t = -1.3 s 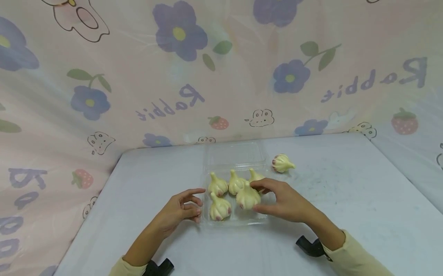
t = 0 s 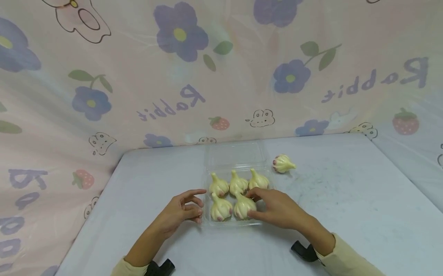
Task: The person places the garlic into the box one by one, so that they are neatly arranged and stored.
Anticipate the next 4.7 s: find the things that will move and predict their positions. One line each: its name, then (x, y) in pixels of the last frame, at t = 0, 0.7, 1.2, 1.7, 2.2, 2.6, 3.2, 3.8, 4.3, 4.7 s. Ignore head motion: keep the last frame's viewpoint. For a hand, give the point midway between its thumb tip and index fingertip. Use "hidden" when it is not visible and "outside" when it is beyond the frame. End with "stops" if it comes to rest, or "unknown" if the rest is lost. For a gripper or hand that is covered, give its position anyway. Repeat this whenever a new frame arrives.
garlic bulb: (282, 164) (282, 164) (282, 164) (282, 164) (282, 164) (282, 164) (282, 164) (284, 164) (291, 168) (298, 169)
right hand: (249, 207) (251, 203) (251, 203) (252, 203) (260, 193) (285, 172) (297, 168) (297, 165) (303, 161) (309, 160)

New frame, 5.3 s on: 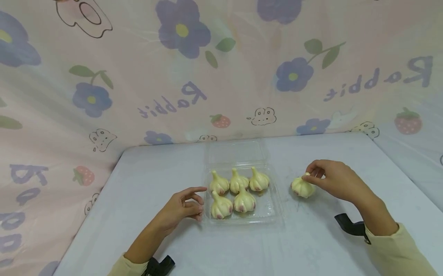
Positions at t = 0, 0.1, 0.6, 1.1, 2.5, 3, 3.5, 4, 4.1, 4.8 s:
garlic bulb: (303, 187) (302, 189) (298, 186) (297, 190) (299, 190) (299, 187) (299, 183) (299, 179) stops
right hand: (308, 178) (307, 180) (298, 180) (302, 192) (302, 194) (302, 191) (304, 186) (304, 182) stops

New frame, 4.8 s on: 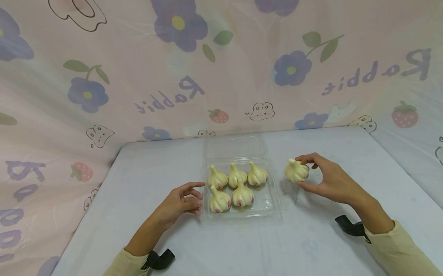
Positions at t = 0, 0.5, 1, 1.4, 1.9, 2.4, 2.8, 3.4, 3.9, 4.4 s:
garlic bulb: (296, 172) (294, 172) (289, 175) (285, 177) (283, 177) (275, 183) (268, 188) (266, 192) (263, 194) (262, 194)
right hand: (302, 175) (301, 176) (295, 179) (290, 179) (289, 179) (280, 185) (274, 191) (270, 195) (267, 195) (264, 196)

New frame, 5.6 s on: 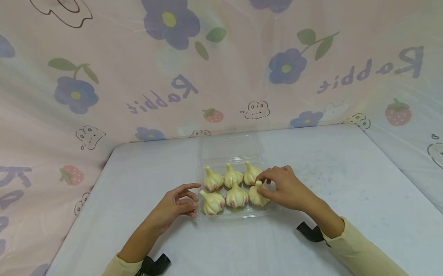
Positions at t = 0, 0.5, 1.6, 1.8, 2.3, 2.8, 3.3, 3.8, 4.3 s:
left hand: (201, 196) (201, 196) (201, 195) (196, 187) (198, 155) (203, 147) (205, 147) (204, 142) (204, 136)
right hand: (260, 189) (260, 184) (266, 183) (270, 187) (276, 192) (278, 197) stops

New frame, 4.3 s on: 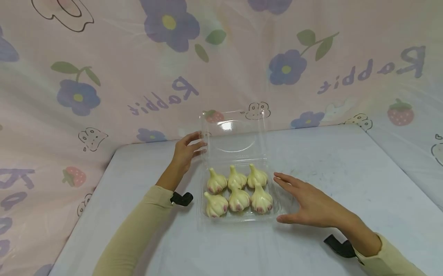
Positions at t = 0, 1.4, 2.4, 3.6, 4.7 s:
clear plastic clamshell box: (238, 189) (238, 161) (238, 161) (241, 164) (242, 164)
left hand: (204, 137) (203, 129) (201, 145) (208, 184) (209, 179)
right hand: (278, 199) (273, 169) (287, 139) (289, 178) (286, 177)

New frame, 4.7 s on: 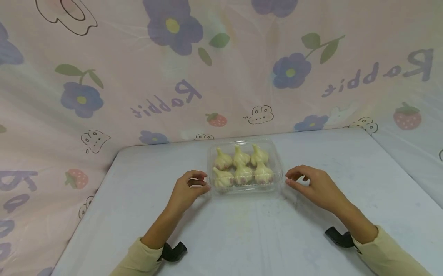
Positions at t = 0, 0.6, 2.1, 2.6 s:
right hand: (290, 181) (286, 174) (286, 173) unknown

